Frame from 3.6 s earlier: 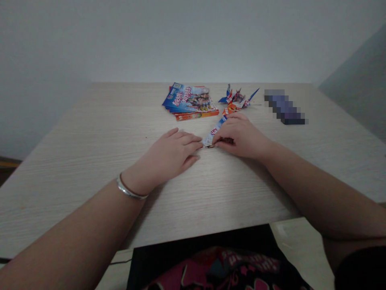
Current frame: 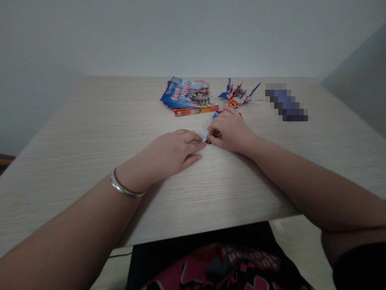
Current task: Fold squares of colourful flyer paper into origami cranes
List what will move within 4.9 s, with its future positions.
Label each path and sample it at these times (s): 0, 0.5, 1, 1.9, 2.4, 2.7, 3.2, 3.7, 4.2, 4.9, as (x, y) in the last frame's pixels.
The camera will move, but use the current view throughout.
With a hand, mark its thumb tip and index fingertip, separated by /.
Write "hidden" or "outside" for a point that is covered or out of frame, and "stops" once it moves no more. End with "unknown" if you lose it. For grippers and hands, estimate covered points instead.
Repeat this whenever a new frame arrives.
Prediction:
partly folded colourful flyer square: (214, 130) (213, 130) (214, 131) (224, 124) (224, 125) (225, 124) (216, 123) (218, 122) (222, 130) (233, 127)
left hand: (202, 156)/(205, 147) (194, 161)/(200, 150) (198, 158)/(203, 144) (205, 159)/(207, 146) (207, 158)/(212, 143) (207, 155)/(212, 144) (203, 143)/(205, 143) (200, 139)/(201, 140) (208, 133)/(204, 136) (220, 126)/(215, 131)
right hand: (208, 137)/(210, 137) (207, 137)/(211, 138) (208, 137)/(210, 137) (225, 135)/(233, 117) (238, 135)/(248, 122) (239, 131)/(241, 119) (217, 141)/(213, 140) (216, 139)/(213, 138) (224, 130)/(221, 132) (231, 130)/(228, 131)

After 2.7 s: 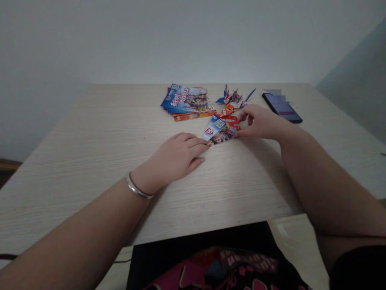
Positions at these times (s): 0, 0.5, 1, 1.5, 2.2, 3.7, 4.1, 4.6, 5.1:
partly folded colourful flyer square: (220, 130) (211, 130) (213, 129) (217, 136) (226, 133) (229, 132) (230, 133) (236, 132) (227, 128)
left hand: (204, 159)/(209, 149) (200, 148)/(202, 147) (197, 144)/(198, 145) (204, 139)/(201, 141) (213, 134)/(210, 137) (209, 134)/(208, 138) (206, 142)/(204, 144) (196, 145)/(195, 148) (190, 128)/(188, 132)
right hand: (234, 135)/(236, 124) (213, 146)/(209, 145) (211, 144)/(209, 143) (219, 136)/(216, 137) (224, 137)/(222, 138) (226, 129)/(223, 131) (231, 125)/(231, 128) (241, 121)/(242, 123) (238, 127)/(236, 129)

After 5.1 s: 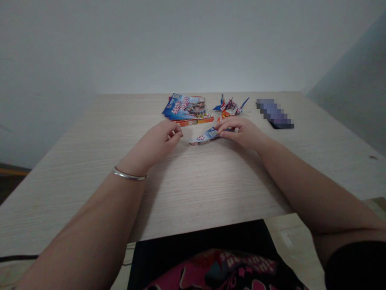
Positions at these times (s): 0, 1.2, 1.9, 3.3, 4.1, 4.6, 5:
partly folded colourful flyer square: (210, 135) (199, 147) (199, 147) (198, 143) (199, 138) (207, 143) (206, 146)
left hand: (179, 135)/(178, 138) (196, 163)/(198, 142) (193, 149)/(202, 132) (188, 147)/(185, 145) (183, 146)/(182, 143) (185, 138)/(189, 127) (183, 145)/(195, 135)
right hand: (219, 134)/(218, 135) (207, 152)/(205, 144) (215, 166)/(214, 153) (218, 147)/(212, 144) (215, 141)/(224, 141) (226, 135)/(221, 135) (221, 134)/(212, 137)

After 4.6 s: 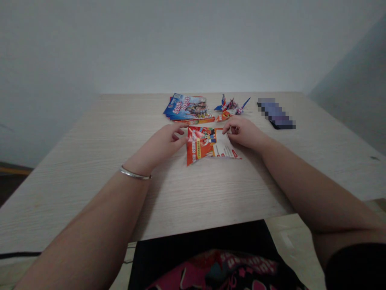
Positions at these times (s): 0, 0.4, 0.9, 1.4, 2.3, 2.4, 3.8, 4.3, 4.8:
partly folded colourful flyer square: (209, 143) (208, 146) (210, 148) (205, 142) (194, 136) (195, 137) (201, 137) stops
left hand: (187, 138)/(191, 127) (185, 145)/(197, 135) (193, 157)/(196, 156) (192, 155)/(199, 149) (190, 151)/(193, 154) (188, 153)/(189, 160) (196, 155)/(198, 152) (192, 157)/(202, 148) (191, 156)/(201, 148)
right hand: (228, 135)/(223, 135) (222, 134)/(214, 137) (215, 141)/(209, 130) (216, 140)/(208, 134) (213, 149)/(213, 150) (214, 150)/(214, 152) (213, 149)/(207, 146) (213, 150)/(210, 149) (213, 150)/(210, 149)

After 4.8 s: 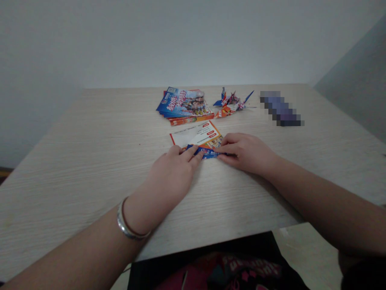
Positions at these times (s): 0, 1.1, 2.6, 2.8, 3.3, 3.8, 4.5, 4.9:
left hand: (191, 165)/(202, 153) (192, 163)/(199, 150) (197, 162)/(200, 151) (201, 165)/(201, 151) (207, 169)/(209, 151) (208, 169)/(210, 152) (208, 169)/(212, 150) (209, 168)/(213, 151)
right hand: (217, 156)/(213, 154) (216, 149)/(212, 148) (215, 150)/(212, 150) (216, 149)/(212, 149) (222, 149)/(214, 150) (223, 149)/(214, 151) (227, 149)/(217, 148) (228, 149)/(221, 151)

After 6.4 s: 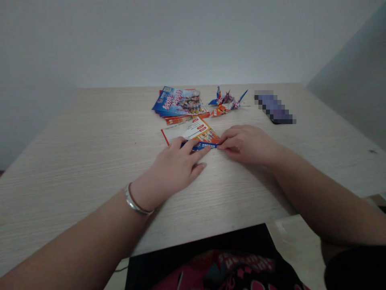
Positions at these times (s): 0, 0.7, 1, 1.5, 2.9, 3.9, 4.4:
left hand: (204, 165)/(209, 148) (176, 161)/(175, 166) (185, 155)/(183, 151) (188, 151)/(186, 153) (183, 141)/(180, 145) (188, 152)/(186, 155) (178, 153)/(177, 156)
right hand: (225, 149)/(220, 152) (224, 150)/(220, 153) (216, 151)/(218, 151) (209, 149)/(207, 149) (226, 136)/(225, 135) (213, 152)/(216, 156) (227, 148)/(231, 149)

